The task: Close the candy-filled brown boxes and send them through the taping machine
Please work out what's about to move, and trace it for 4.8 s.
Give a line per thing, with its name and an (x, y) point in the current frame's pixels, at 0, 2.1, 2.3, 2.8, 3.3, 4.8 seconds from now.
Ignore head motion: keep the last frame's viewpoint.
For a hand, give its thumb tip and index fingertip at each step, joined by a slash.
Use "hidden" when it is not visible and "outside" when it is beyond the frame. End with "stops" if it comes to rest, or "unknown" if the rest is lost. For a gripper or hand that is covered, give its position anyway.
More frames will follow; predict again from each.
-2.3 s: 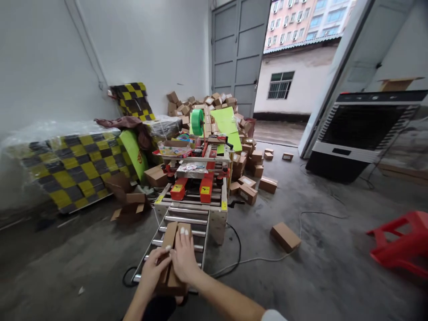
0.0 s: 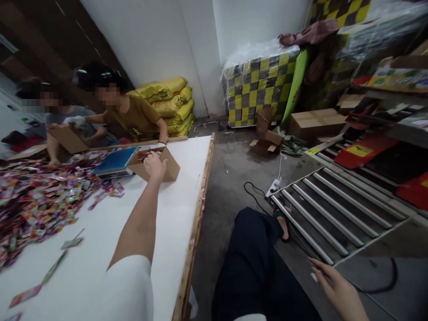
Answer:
brown cardboard candy box: (155, 165) (307, 200) (361, 209) (384, 202) (368, 204) (344, 200)
left hand: (166, 160)/(155, 154) (263, 200)/(272, 210) (299, 201)/(297, 205) (333, 179)/(328, 170) (338, 180)/(331, 186) (323, 178)/(347, 177)
right hand: (313, 270)/(308, 261) (315, 245)/(299, 240) (362, 245)/(344, 239) (357, 232)/(373, 211) (315, 208)/(319, 191) (344, 200)/(362, 184)

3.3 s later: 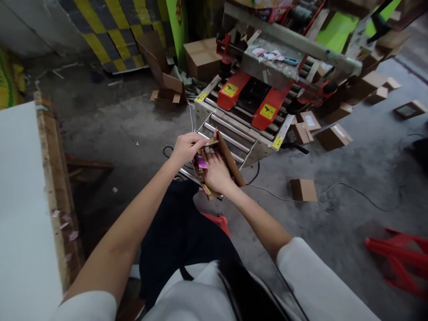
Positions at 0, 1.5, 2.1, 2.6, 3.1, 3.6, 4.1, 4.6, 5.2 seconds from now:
brown cardboard candy box: (218, 167) (202, 170) (205, 168) (207, 170) (207, 171) (201, 169) (205, 166) (244, 99) (243, 100)
left hand: (206, 140)/(205, 147) (199, 140)/(215, 131) (211, 151)/(218, 152) (209, 140)/(211, 128) (218, 138)/(215, 136) (208, 137)/(211, 130) (209, 126)/(214, 123) (182, 152)/(182, 148) outside
right hand: (201, 170)/(202, 152) (210, 161)/(218, 141) (209, 159)/(216, 136) (204, 163)/(207, 142) (220, 159)/(221, 139) (211, 186)/(220, 159) (206, 191)/(205, 164) (229, 108)/(243, 92) (203, 186)/(204, 176)

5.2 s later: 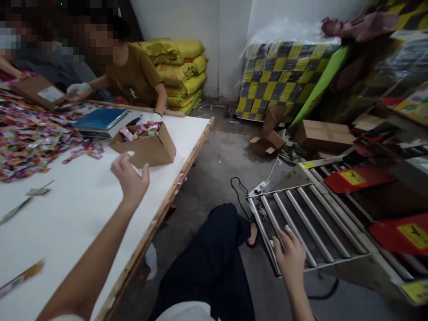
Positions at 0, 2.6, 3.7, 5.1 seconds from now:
brown cardboard candy box: (145, 145) (318, 242) (299, 224) (287, 231)
left hand: (148, 166)/(132, 156) (296, 224)/(288, 197) (316, 238)/(308, 203) (315, 233)/(311, 213)
right hand: (275, 238)/(277, 229) (365, 256)/(374, 248) (316, 231)/(331, 221) (325, 228)/(336, 213)

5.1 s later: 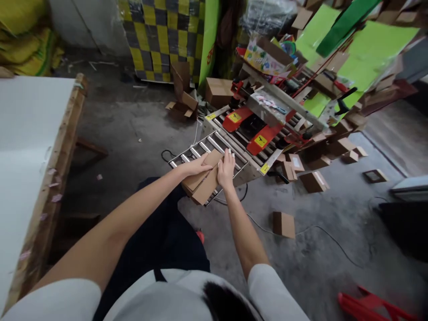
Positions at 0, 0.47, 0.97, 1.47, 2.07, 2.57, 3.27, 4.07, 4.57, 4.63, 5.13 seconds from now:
brown cardboard candy box: (206, 177) (208, 177) (224, 156) hidden hidden hidden hidden hidden hidden hidden hidden
left hand: (213, 168)/(213, 155) (213, 166)/(213, 155) (207, 175)/(209, 166) (144, 208)/(148, 203) (116, 269)/(122, 259) (126, 265)/(121, 250) (125, 259)/(119, 247) (136, 256)/(137, 242) (103, 238)/(97, 224) (68, 235)/(51, 222) outside
right hand: (220, 161)/(225, 149) (204, 175)/(216, 159) (213, 160)/(221, 149) unknown

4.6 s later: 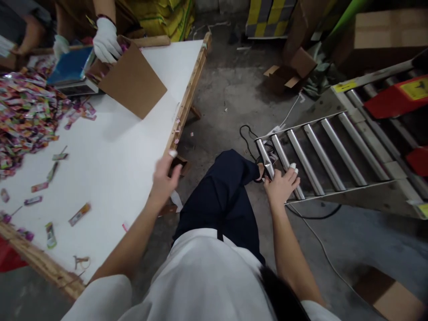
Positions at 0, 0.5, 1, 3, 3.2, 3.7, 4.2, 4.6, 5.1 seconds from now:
brown cardboard candy box: (130, 78) (127, 73) (97, 132) (338, 181) (334, 176) (317, 176) (314, 178) (325, 179) (332, 170)
left hand: (179, 167)/(173, 154) (137, 74)/(105, 69) (100, 148)/(98, 138) (295, 168)/(287, 148) (345, 206)/(365, 180) (341, 165)/(350, 168) (329, 182)/(333, 168) (329, 183)/(331, 175) (317, 167)/(331, 158)
right hand: (268, 178)/(274, 172) (269, 178)/(275, 174) (271, 170)/(278, 169) (379, 193)/(406, 182) (376, 192)/(406, 180) (344, 169)/(351, 176) (356, 179)/(389, 179) (348, 174)/(380, 169) (281, 187)/(319, 165)

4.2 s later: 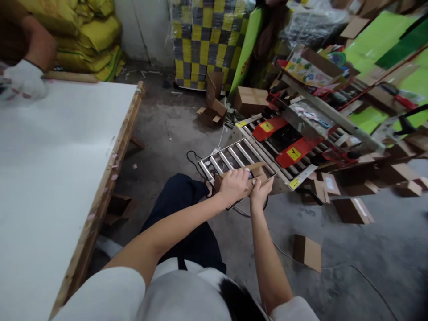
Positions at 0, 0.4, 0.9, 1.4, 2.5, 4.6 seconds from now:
brown cardboard candy box: (242, 184) (247, 183) (246, 176) (271, 143) hidden hidden
left hand: (248, 184)/(247, 174) (248, 185)/(248, 179) (238, 176)/(244, 169) (217, 173)/(218, 174) (210, 173)/(208, 165) unknown
right hand: (260, 178)/(273, 174) (256, 176)/(268, 169) (224, 197)/(240, 175) (262, 150)/(275, 137) (224, 184)/(228, 178) (196, 180)/(199, 173)

